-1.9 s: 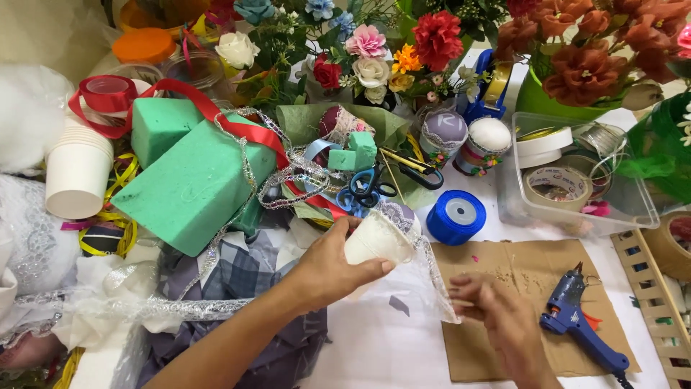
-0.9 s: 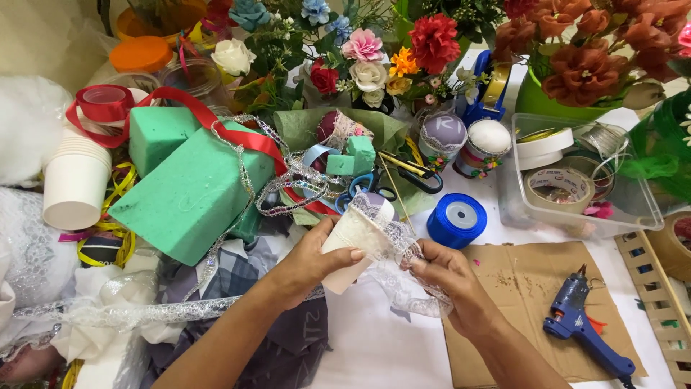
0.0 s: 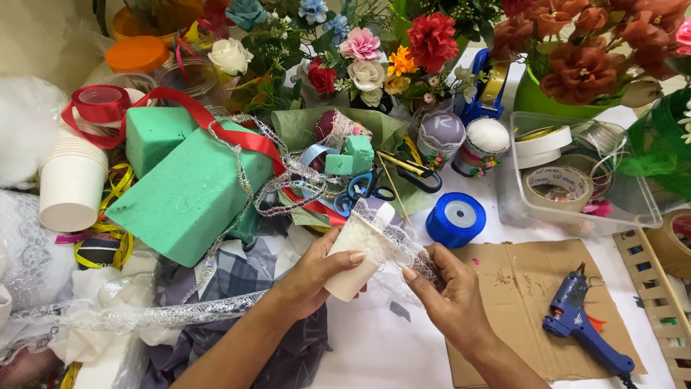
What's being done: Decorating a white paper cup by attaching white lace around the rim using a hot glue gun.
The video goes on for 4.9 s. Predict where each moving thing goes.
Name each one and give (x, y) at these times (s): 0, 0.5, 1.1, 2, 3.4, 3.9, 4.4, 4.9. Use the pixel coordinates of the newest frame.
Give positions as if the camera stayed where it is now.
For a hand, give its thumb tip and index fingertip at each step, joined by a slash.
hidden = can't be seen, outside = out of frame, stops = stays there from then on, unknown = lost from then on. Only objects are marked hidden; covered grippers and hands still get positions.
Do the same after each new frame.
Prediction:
white paper cup with purple fabric top: (360, 247) (367, 257) (372, 263) (376, 258) (379, 252) (365, 259) (355, 267) (366, 277)
short strip of white lace: (412, 257) (416, 257) (417, 258) (420, 255) (416, 256) (398, 245) (399, 258) (400, 253)
left hand: (361, 255)/(366, 231) (361, 258)/(374, 252) (362, 262)/(384, 255) (362, 253)/(384, 244) (394, 271)/(371, 236) (379, 268)/(366, 240) (368, 279)/(354, 247) (368, 284)/(377, 255)
right hand: (404, 269)/(421, 279) (407, 272)/(431, 286) (409, 270)/(430, 282) (410, 267)/(430, 278) (444, 246)/(439, 239) (412, 261)/(410, 251) (400, 269)/(407, 234) (407, 269)/(410, 243)

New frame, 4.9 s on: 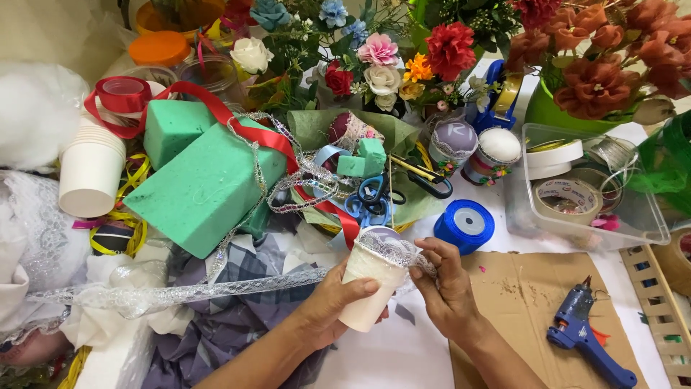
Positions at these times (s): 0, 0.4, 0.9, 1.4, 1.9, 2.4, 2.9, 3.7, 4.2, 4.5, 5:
white paper cup with purple fabric top: (374, 277) (383, 284) (414, 290) (412, 286) (404, 284) (403, 287) (401, 287) (398, 288) (401, 287) (400, 287) (407, 288)
short strip of white lace: (408, 255) (419, 268) (459, 303) (422, 323) (388, 306) (372, 296) (368, 286) (362, 288) (365, 287) (366, 290) (401, 300)
blue hot glue gun: (580, 328) (580, 328) (580, 328) (580, 328) (580, 328) (580, 332) (523, 347) (459, 318) (477, 314) (569, 317) (591, 327)
left hand: (376, 283)/(385, 256) (384, 313)/(390, 256) (416, 317)/(407, 261) (414, 309)/(384, 253) (420, 315)/(391, 249) (383, 273)/(377, 239) (359, 274)/(377, 240) (370, 264)/(377, 240) (371, 258)/(377, 240) (378, 263)/(380, 239) (406, 306)/(400, 249)
right hand: (414, 271)/(419, 246) (424, 281)/(423, 246) (467, 329)/(460, 314) (417, 358)/(423, 304) outside/(375, 347) (584, 368)/(607, 334) (516, 361)/(521, 347) (463, 333)/(485, 338) (477, 331)/(500, 340) (582, 340)/(592, 319) (601, 345)/(625, 317)

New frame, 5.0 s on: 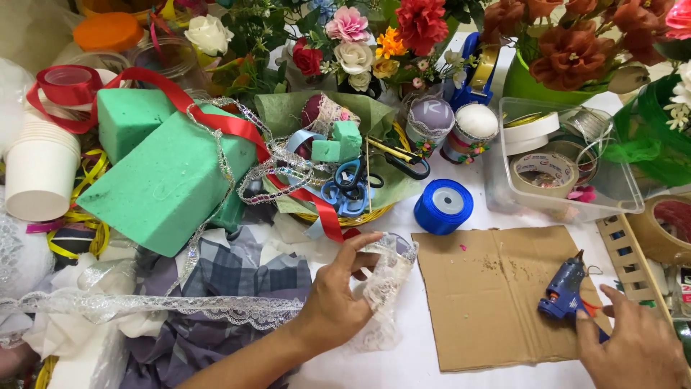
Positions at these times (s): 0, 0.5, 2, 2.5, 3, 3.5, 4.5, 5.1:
short strip of white lace: (381, 286) (430, 295) (426, 278) (426, 279) (425, 278) (428, 275) (418, 271) (419, 273)
left hand: (386, 293)/(378, 235) (410, 321)/(401, 270) (385, 294)/(363, 232) (386, 296)/(362, 232) (387, 299)/(360, 233) (390, 302)/(363, 235) (387, 294)/(363, 232) (386, 296)/(366, 241)
right hand: (579, 315)/(601, 287) (467, 279)/(415, 303) (418, 292)/(413, 288) (419, 286)/(416, 290) (417, 285)/(432, 301) (417, 285)/(444, 299) (435, 275)/(435, 284) (435, 269)/(435, 265)

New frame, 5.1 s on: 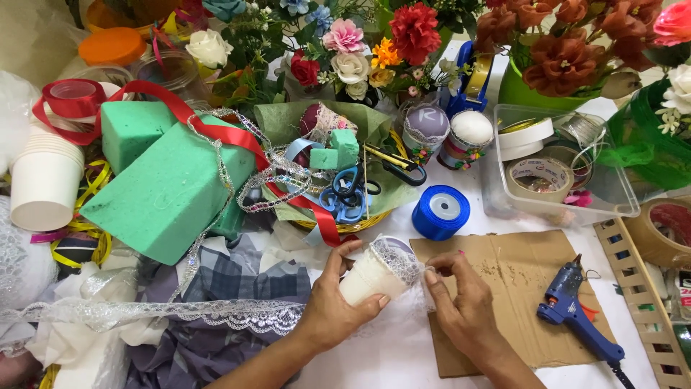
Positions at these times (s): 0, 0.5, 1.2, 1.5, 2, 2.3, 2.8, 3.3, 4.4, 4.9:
white paper cup with purple fabric top: (378, 274) (372, 275) (368, 271) (367, 271) (364, 272) (365, 272) (367, 272) (368, 271) (365, 268) (358, 265)
short strip of white lace: (416, 277) (407, 285) (405, 279) (401, 273) (404, 267) (404, 267) (411, 278) (396, 263) (404, 267) (395, 279)
thin wooden stick: (365, 183) (362, 170) (370, 150) (402, 262) (370, 263) (374, 264) (411, 245) (370, 265) hidden hidden
left hand: (383, 299)/(363, 245) (379, 296)/(355, 258) (373, 283)/(349, 252) (374, 284)/(350, 253) (376, 289)/(345, 253) (374, 283)/(349, 252) (369, 278)/(346, 248) (373, 285)/(344, 247) (360, 291)/(350, 241) (359, 294)/(332, 232)
right hand: (432, 272)/(431, 268) (378, 180)/(370, 181) (399, 190)/(389, 175) (420, 276)/(412, 265) (407, 290)/(403, 291) (410, 287)/(407, 288) (430, 271)/(423, 281) (401, 280)/(410, 290) (407, 191)/(405, 172) (409, 280)/(404, 240)

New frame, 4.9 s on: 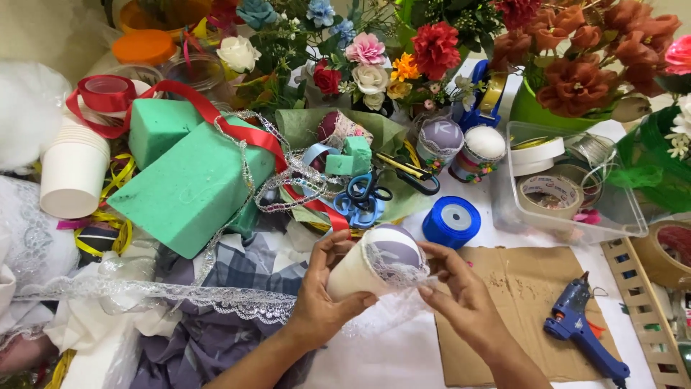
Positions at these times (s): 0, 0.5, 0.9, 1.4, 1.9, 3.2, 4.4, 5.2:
white paper cup with purple fabric top: (373, 267) (213, 241) (265, 258) (277, 258) (286, 262) (361, 273) (331, 226) (337, 241)
short strip of white lace: (408, 283) (275, 254) (319, 252) (336, 255) (340, 258) (387, 303) (368, 216) (375, 225)
thin wooden stick: hidden (474, 216) (382, 136) stops
large scissors with black and blue handles: (415, 178) (415, 178) (406, 174) (397, 169) (396, 170) (408, 266) (401, 319) (386, 288)
left hand: (373, 295)/(348, 234) (226, 283)/(219, 232) (276, 279)/(256, 236) (300, 288)/(272, 247) (310, 292)/(286, 250) (360, 321)/(368, 260) (331, 245)/(330, 213) (346, 261)/(334, 231)
right hand: (422, 284)/(417, 246) (455, 223)/(450, 197) (385, 154)/(390, 138) (411, 190)/(408, 178) (429, 183)/(414, 170) (416, 261)/(411, 250) (410, 354)/(388, 357) (377, 307)/(376, 309)

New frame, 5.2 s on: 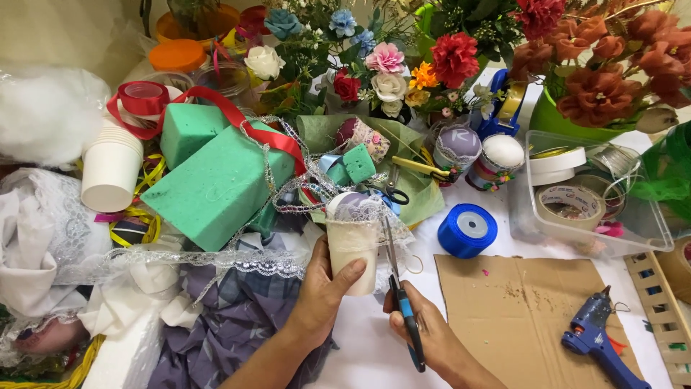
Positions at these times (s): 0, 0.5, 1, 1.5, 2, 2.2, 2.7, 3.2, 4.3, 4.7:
white paper cup with purple fabric top: (353, 243) (354, 245) (355, 246) (352, 247) (353, 249) (352, 249) (366, 245) (371, 242) (372, 253) (358, 237)
short strip of white lace: (391, 229) (391, 230) (391, 232) (388, 232) (390, 234) (391, 234) (405, 231) (405, 242) (409, 234) (410, 239)
large scissors with black and blue handles: (399, 292) (399, 289) (396, 280) (397, 280) (393, 269) (393, 268) (405, 262) (418, 274) (421, 267) (445, 262)
left hand: (361, 262)/(350, 233) (365, 262)/(350, 233) (366, 263)/(351, 237) (366, 265)/(347, 239) (371, 268)/(347, 241) (371, 269)/(346, 242) (383, 268)/(355, 233) (384, 270)/(362, 230) (382, 277)/(364, 238) (364, 259)/(354, 225)
right hand: (390, 309)/(389, 312) (388, 304)/(391, 309) (381, 295)/(407, 306) (384, 298)/(414, 310) (378, 284)/(405, 294) (381, 285)/(406, 297) (391, 277)/(418, 292) (409, 287)/(414, 303) (416, 276)/(409, 292) (430, 275)/(449, 281)

